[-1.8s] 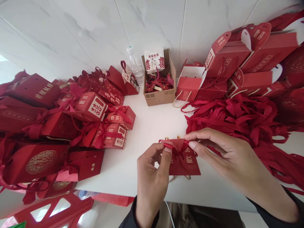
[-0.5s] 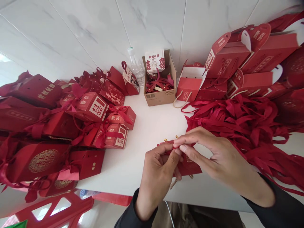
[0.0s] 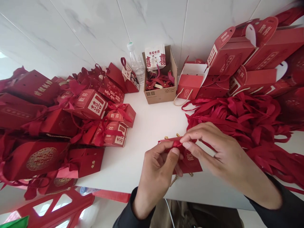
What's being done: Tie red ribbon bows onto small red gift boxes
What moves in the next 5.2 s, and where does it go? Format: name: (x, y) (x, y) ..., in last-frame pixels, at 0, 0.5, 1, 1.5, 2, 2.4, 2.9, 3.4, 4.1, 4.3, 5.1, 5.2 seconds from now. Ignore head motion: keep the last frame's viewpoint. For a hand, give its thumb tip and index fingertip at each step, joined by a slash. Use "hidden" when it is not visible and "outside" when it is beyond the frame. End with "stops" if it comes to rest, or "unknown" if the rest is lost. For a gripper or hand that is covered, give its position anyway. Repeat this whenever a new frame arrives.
left hand: (183, 146)/(184, 150) (183, 147)/(187, 155) (180, 144)/(184, 159) (174, 141)/(184, 153) (178, 142)/(185, 159) (172, 139)/(182, 151) (177, 143)/(182, 145) (176, 140)/(180, 151) (174, 138)/(178, 155) (176, 139)/(178, 154) (183, 150)/(177, 147) (184, 151)/(178, 145)
right hand: (185, 143)/(184, 145) (183, 152)/(180, 154) (181, 145)/(177, 144) (183, 146)/(182, 146) (181, 143)/(180, 144) (181, 146)/(182, 151) (183, 148)/(183, 152) (182, 155)/(178, 148) (184, 145)/(182, 144) (183, 145)/(181, 146) (186, 152)/(183, 151) (186, 150)/(181, 147)

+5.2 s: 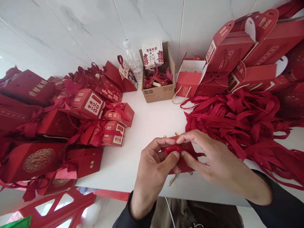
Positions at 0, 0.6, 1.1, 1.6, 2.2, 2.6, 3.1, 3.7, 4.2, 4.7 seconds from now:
small red gift box with gold lettering: (182, 156) (178, 158) (176, 158) (173, 158) (175, 158) stops
red ribbon: (176, 149) (177, 151) (175, 153) stops
left hand: (182, 150)/(176, 144) (168, 150)/(178, 148) (166, 154)/(172, 150) (155, 160)/(155, 149) (160, 153)/(163, 158) (168, 157)/(171, 156) (166, 157)/(169, 150) (165, 158)/(167, 148) (167, 158)/(168, 147) (168, 159)/(169, 146)
right hand: (185, 149)/(179, 146) (180, 151)/(176, 149) (177, 147)/(177, 154) (181, 145)/(180, 150) (184, 145)/(185, 149) (183, 145)/(182, 144) (184, 145)/(179, 144) (183, 143)/(180, 142) stops

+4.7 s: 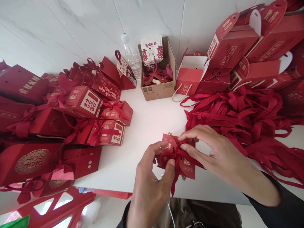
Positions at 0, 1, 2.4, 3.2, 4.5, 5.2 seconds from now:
left hand: (168, 159)/(169, 146) (173, 147)/(178, 151) (166, 156)/(171, 156) (168, 140)/(164, 139) (160, 172)/(167, 170) (172, 142)/(177, 137)
right hand: (184, 142)/(180, 140) (185, 139)/(186, 142) (192, 136)/(187, 128) (186, 156)/(191, 164) (186, 132)/(186, 135) (186, 136)/(186, 138)

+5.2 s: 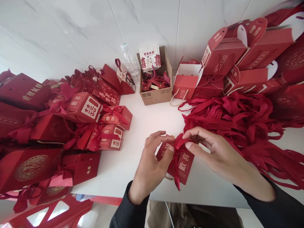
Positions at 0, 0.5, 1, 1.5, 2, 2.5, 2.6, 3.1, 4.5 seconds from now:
red ribbon: (177, 153) (176, 150) (177, 148) (177, 147) (173, 146) (173, 152) (173, 153) (175, 152) (174, 156)
left hand: (171, 146)/(175, 141) (169, 146)/(174, 141) (171, 149)/(173, 142) (172, 150)/(174, 143) (170, 148)/(171, 152) (163, 147)/(167, 150) (163, 150)/(168, 150) (168, 156)/(174, 153) (160, 161)/(161, 154)
right hand: (184, 140)/(184, 142) (179, 135)/(180, 140) (178, 132)/(173, 128) (177, 133)/(171, 128) (176, 138)/(171, 132) (174, 141)/(175, 142) (174, 140)/(175, 142) (178, 140)/(180, 142) (185, 148)/(183, 149)

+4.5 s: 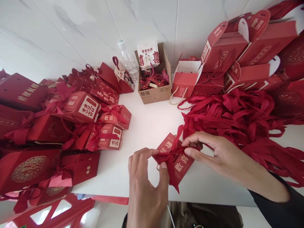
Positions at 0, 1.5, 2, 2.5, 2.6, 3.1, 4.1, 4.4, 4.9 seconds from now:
red ribbon: (172, 155) (172, 156) (175, 152) (177, 150) (177, 149) (176, 152) (172, 155) stops
left hand: (158, 161)/(160, 154) (149, 160)/(152, 157) (167, 158)/(172, 153) (171, 156)/(173, 151) (171, 156)/(174, 152) (163, 158)/(166, 150) (146, 155)/(149, 159) (145, 156)/(145, 156) (164, 175)/(167, 184)
right hand: (183, 147)/(182, 148) (186, 146)/(186, 149) (178, 137)/(176, 140) (182, 139)/(178, 139) (184, 138)/(181, 139) (189, 146)/(185, 129) (188, 146)/(184, 139) (189, 144)/(185, 136) (183, 134)/(183, 135)

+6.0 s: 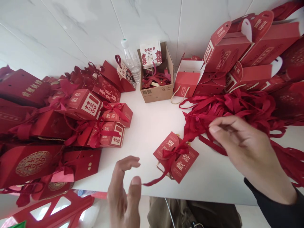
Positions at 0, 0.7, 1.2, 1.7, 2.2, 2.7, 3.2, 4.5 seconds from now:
left hand: (136, 173)/(141, 170) (158, 154)/(162, 155) (152, 158)/(155, 153) (160, 155)/(165, 161) (166, 156)/(166, 154) (165, 158)/(170, 158) (157, 156)/(160, 156) (159, 154)/(163, 153)
right hand: (203, 128)/(204, 130) (187, 146)/(188, 151) (191, 146)/(188, 143) (185, 149)/(189, 156) (186, 148)/(190, 155) (187, 150)/(188, 154) (189, 151)/(188, 152) (181, 148)/(182, 152)

